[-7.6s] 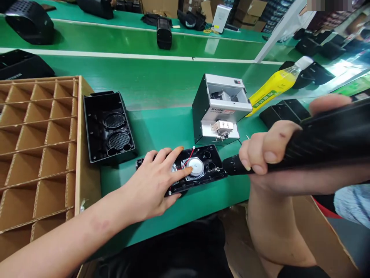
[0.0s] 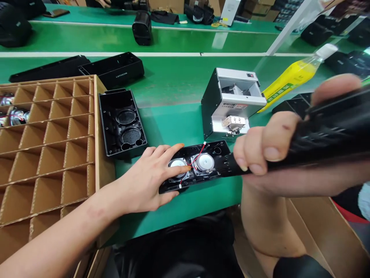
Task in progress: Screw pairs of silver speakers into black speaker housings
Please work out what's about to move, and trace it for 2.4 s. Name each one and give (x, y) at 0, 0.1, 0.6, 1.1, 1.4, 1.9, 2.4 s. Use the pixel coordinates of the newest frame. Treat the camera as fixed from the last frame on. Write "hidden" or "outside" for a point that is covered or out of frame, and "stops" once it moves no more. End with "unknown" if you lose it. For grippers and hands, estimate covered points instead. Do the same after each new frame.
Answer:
black electric screwdriver: hidden hidden (259, 138) (248, 140) (249, 169) (312, 110) (365, 59)
black housing with two silver speakers: (194, 165) (192, 166) (190, 166) (189, 167) (190, 168) (188, 168) (201, 169)

